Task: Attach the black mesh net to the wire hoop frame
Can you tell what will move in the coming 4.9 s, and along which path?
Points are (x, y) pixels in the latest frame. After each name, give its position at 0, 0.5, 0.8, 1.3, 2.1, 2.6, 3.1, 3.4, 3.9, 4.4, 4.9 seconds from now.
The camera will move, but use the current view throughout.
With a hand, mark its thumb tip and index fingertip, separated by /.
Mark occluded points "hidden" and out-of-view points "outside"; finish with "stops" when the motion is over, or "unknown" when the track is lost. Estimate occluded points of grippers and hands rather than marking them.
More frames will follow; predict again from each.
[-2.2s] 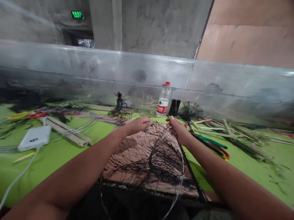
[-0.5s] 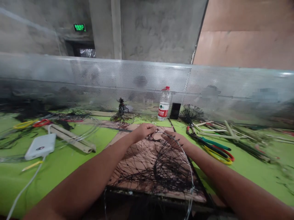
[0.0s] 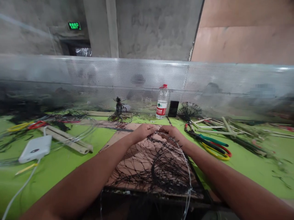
silver wire hoop: (146, 182) (145, 178) (145, 179) (145, 180) (145, 181) (148, 183) (152, 185) (148, 184) (146, 180) (146, 180) (148, 182)
left hand: (158, 129)/(155, 135) (153, 131)/(152, 128) (153, 133)/(152, 130) (152, 134)/(152, 131) (153, 135)/(155, 132) (152, 136)/(156, 135) (153, 137)/(156, 138) (153, 136)/(156, 136) (152, 134)/(155, 135) (153, 135)/(156, 136) (155, 133)/(158, 132)
right hand: (159, 133)/(161, 136) (166, 132)/(162, 131) (165, 134)/(162, 134) (164, 133)/(161, 133) (162, 131)/(159, 132) (163, 130)/(161, 131) (161, 132)/(159, 134) (164, 129)/(162, 131) (165, 132)/(161, 131) (164, 133)/(160, 133) (160, 134)/(159, 136)

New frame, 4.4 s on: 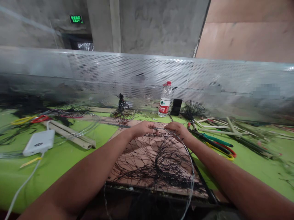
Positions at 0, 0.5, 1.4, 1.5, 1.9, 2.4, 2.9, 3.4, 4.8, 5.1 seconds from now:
black mesh net: (156, 164) (157, 164) (158, 168) (157, 169) (154, 166) (151, 161) (149, 159) (146, 157) (154, 166) (153, 166)
silver wire hoop: (149, 177) (151, 179) (154, 186) (153, 187) (146, 182) (142, 177) (140, 174) (133, 170) (145, 187) (145, 187)
left hand: (157, 133)/(159, 133) (159, 131)/(161, 130) (161, 134)/(155, 137) (161, 135)/(155, 138) (158, 133)/(155, 134) (153, 126)/(152, 126) (150, 122)/(149, 122) (147, 117)/(146, 118) (162, 135)/(159, 137) (161, 136)/(159, 137)
right hand: (167, 130)/(163, 130) (164, 132)/(163, 134) (163, 133)/(161, 135) (163, 134)/(160, 135) (165, 130)/(163, 129) (174, 136)/(170, 126) (178, 125)/(178, 126) unknown

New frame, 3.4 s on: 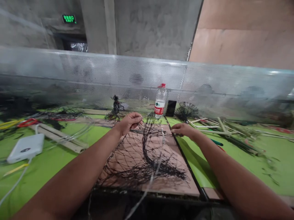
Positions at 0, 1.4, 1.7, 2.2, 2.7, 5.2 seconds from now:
black mesh net: (140, 159) (148, 168) (148, 168) (148, 168) (149, 166) (151, 164)
silver wire hoop: (128, 172) (139, 189) (139, 189) (140, 187) (139, 183) (147, 178)
left hand: (142, 119)/(141, 120) (156, 137)/(153, 139) (155, 138)/(154, 139) (155, 136)/(153, 137) (154, 134)/(154, 134) (152, 126)/(151, 128)

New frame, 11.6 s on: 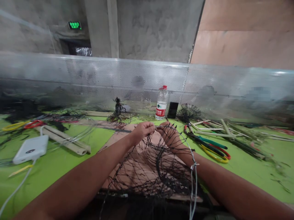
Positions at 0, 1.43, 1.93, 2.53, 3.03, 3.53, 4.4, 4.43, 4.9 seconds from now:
black mesh net: (155, 167) (156, 168) (154, 168) (155, 169) (146, 169) stops
silver wire hoop: (149, 178) (153, 178) (151, 175) (151, 180) (125, 170) (123, 168) (143, 181) (142, 181) (140, 180)
left hand: (156, 127)/(153, 131) (155, 126)/(153, 130) (154, 126)/(152, 130) (157, 128)/(154, 132) (149, 124)/(148, 127) (152, 127)/(150, 128) (152, 135)/(147, 137) (151, 135)/(147, 137) (149, 136)/(147, 136)

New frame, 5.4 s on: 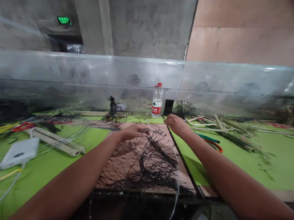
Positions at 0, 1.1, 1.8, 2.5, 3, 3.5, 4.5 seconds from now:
black mesh net: (143, 166) (146, 172) (145, 168) (146, 165) (146, 163) (149, 163) (151, 162)
silver wire hoop: (135, 180) (138, 188) (137, 184) (137, 177) (138, 177) (139, 173) (146, 169)
left hand: (146, 136)/(151, 133) (151, 147)/(153, 149) (151, 138)/(149, 139) (149, 132)/(151, 129) (149, 128)/(144, 134) (147, 124)/(141, 131) (146, 123)/(142, 130)

